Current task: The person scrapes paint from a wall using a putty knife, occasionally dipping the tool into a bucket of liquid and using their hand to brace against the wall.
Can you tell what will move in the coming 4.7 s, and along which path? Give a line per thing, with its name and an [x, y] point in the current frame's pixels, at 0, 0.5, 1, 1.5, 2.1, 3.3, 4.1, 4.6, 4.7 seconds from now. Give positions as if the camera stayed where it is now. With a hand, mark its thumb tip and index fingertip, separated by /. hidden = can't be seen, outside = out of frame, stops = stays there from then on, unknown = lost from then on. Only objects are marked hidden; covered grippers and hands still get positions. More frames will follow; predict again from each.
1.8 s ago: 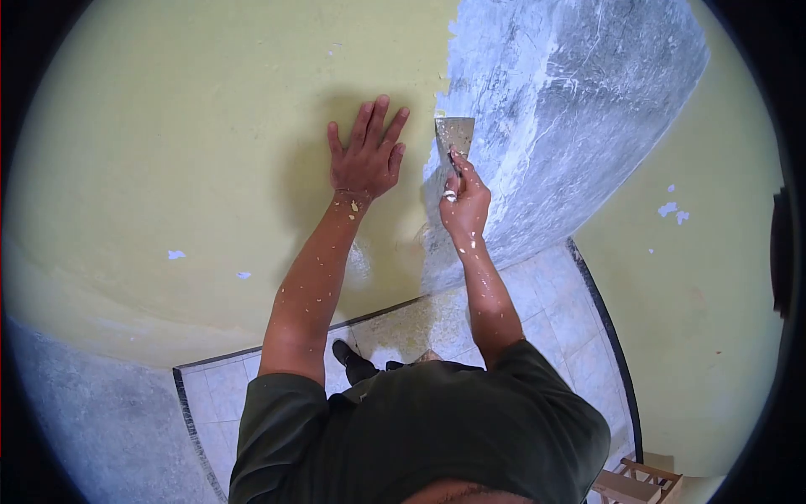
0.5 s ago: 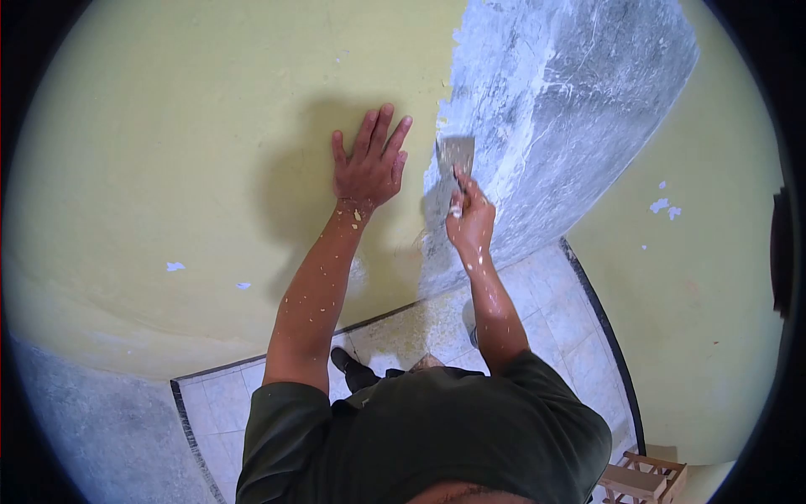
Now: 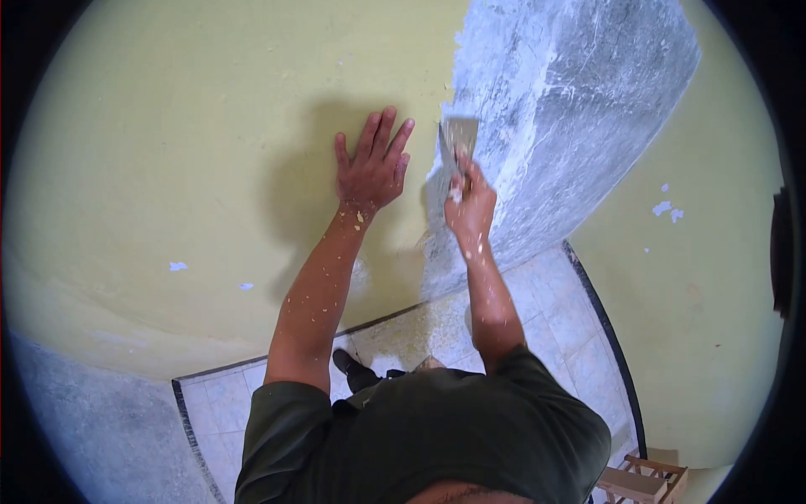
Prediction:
metal putty knife: [461, 144] [464, 140] [465, 154] [470, 130] [471, 129] [448, 183] [452, 180] [450, 184] [451, 172]
right hand: [458, 185]/[457, 158] [463, 179]/[463, 153] [466, 187]/[465, 161] [465, 175]/[464, 150] [467, 171]/[468, 146] [444, 211]/[444, 190] stops

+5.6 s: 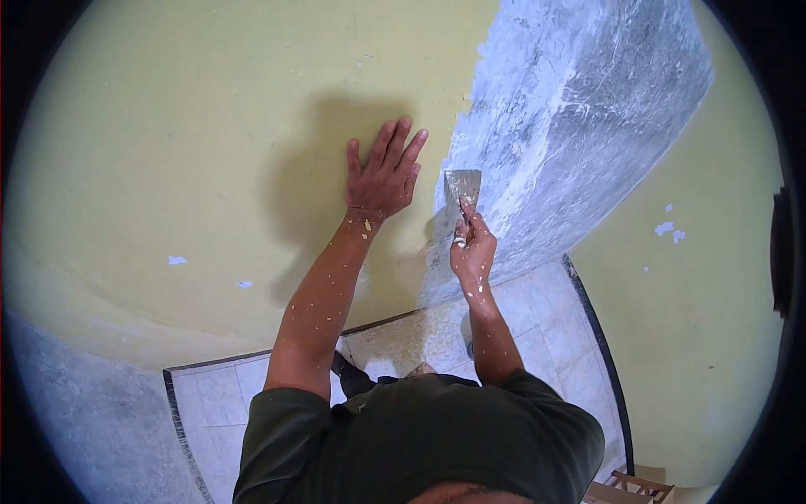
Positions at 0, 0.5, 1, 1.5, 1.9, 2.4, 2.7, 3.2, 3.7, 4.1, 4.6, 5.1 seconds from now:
metal putty knife: [463, 194] [462, 180] [463, 177] [467, 172] [473, 149] [469, 153] [476, 150] [483, 137] [482, 128] [481, 148] [496, 110] hidden
right hand: [463, 225]/[463, 197] [459, 220]/[458, 192] [459, 212]/[460, 187] [458, 206]/[462, 180] [469, 202]/[470, 169] [467, 188]/[470, 159] [477, 180]/[477, 150] [482, 176]/[481, 153] [479, 169]/[479, 147] [483, 174]/[482, 151] [493, 153]/[492, 131] [478, 381]/[475, 369]

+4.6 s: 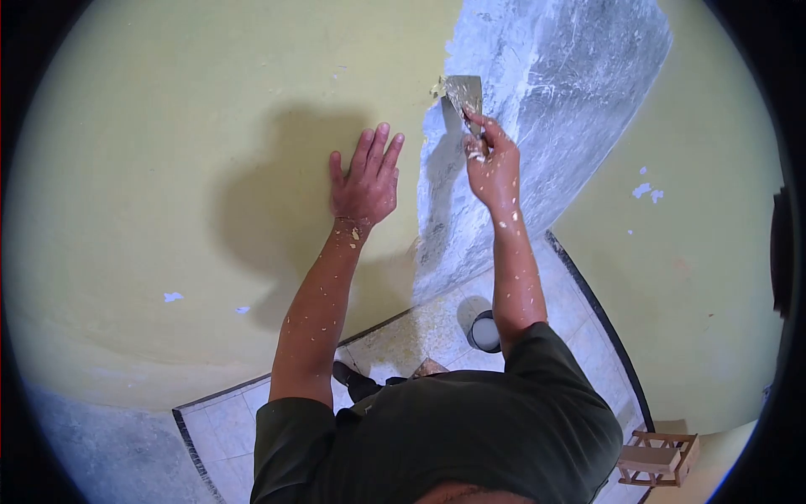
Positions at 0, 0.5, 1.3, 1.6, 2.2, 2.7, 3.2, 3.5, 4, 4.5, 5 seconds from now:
metal putty knife: [467, 103] hidden hidden hidden [507, 348] [457, 165] [446, 167] [448, 162] [451, 139] [450, 169] [447, 162]
left hand: [390, 169]/[397, 136] [392, 168]/[396, 136] [663, 206]/[668, 183] [455, 234]/[447, 212] [312, 403]/[294, 394] [410, 94]/[412, 41] [417, 84]/[421, 32] [415, 88]/[421, 35] stops
right hand: [469, 146]/[466, 124] [484, 367]/[480, 355] [538, 384]/[551, 364] [510, 466]/[527, 454] [502, 369]/[508, 343] [461, 203]/[457, 175] [449, 203]/[446, 177] [452, 195]/[448, 177] [455, 183]/[449, 158] [453, 197]/[450, 174] [452, 199]/[446, 177]

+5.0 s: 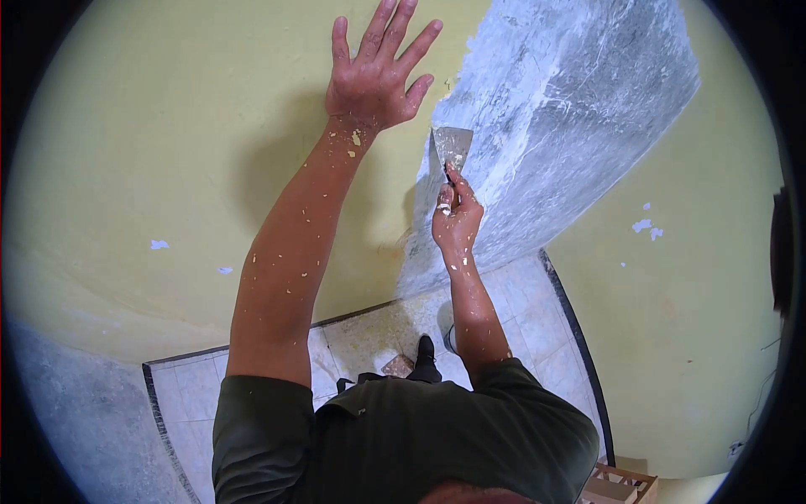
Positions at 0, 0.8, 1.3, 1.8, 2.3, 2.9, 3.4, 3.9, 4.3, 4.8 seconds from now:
metal putty knife: [451, 156] [444, 166] [448, 161] [467, 108] [460, 130] [462, 123] [461, 133] [466, 129] [456, 133] [463, 133]
right hand: [449, 192]/[447, 170] [441, 200]/[440, 180] [445, 189]/[446, 170] [467, 154]/[465, 129] [459, 166]/[458, 146] [459, 162]/[456, 141] [464, 158]/[463, 136] [461, 164]/[459, 143] [457, 164]/[455, 143] [462, 158]/[461, 137]

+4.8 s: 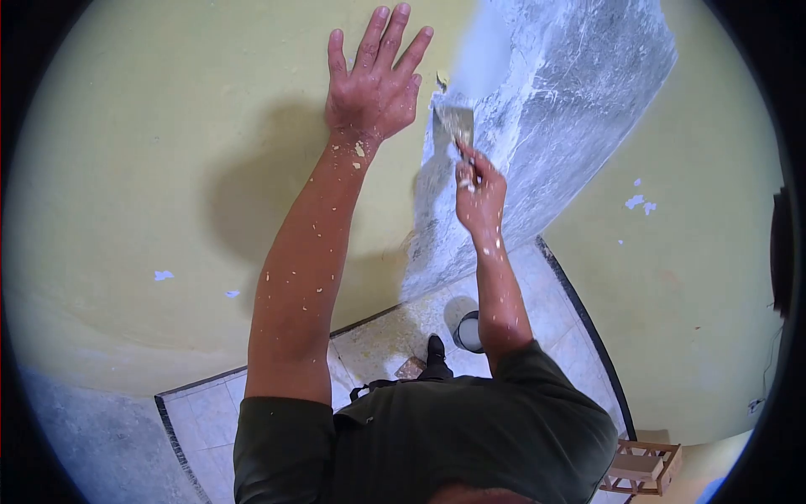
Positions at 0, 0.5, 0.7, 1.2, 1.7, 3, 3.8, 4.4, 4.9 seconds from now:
metal putty knife: [460, 132] [469, 79] [458, 122] [457, 256] hidden [496, 252] [472, 96] [473, 85] [474, 90]
right hand: [462, 157]/[459, 137] [470, 124]/[466, 105] [465, 147]/[460, 127] [461, 273]/[459, 267] [460, 358]/[463, 346] [497, 285]/[499, 261] [468, 139]/[469, 91] [472, 128]/[468, 84] [475, 121]/[471, 82]

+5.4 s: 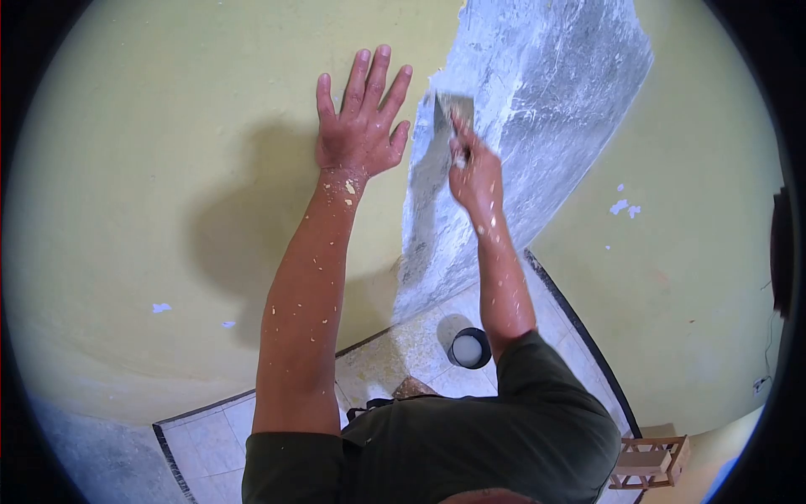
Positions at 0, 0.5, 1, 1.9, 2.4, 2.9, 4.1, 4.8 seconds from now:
metal putty knife: [457, 120] [456, 98] [449, 118] [459, 103] [473, 62] [462, 101] [465, 92] [463, 78]
right hand: [456, 142]/[452, 114] [454, 135]/[449, 98] [455, 156]/[449, 104] [465, 123]/[458, 92] [472, 99]/[468, 65] [467, 116]/[460, 86] [469, 117]/[464, 89] [468, 101]/[461, 66]

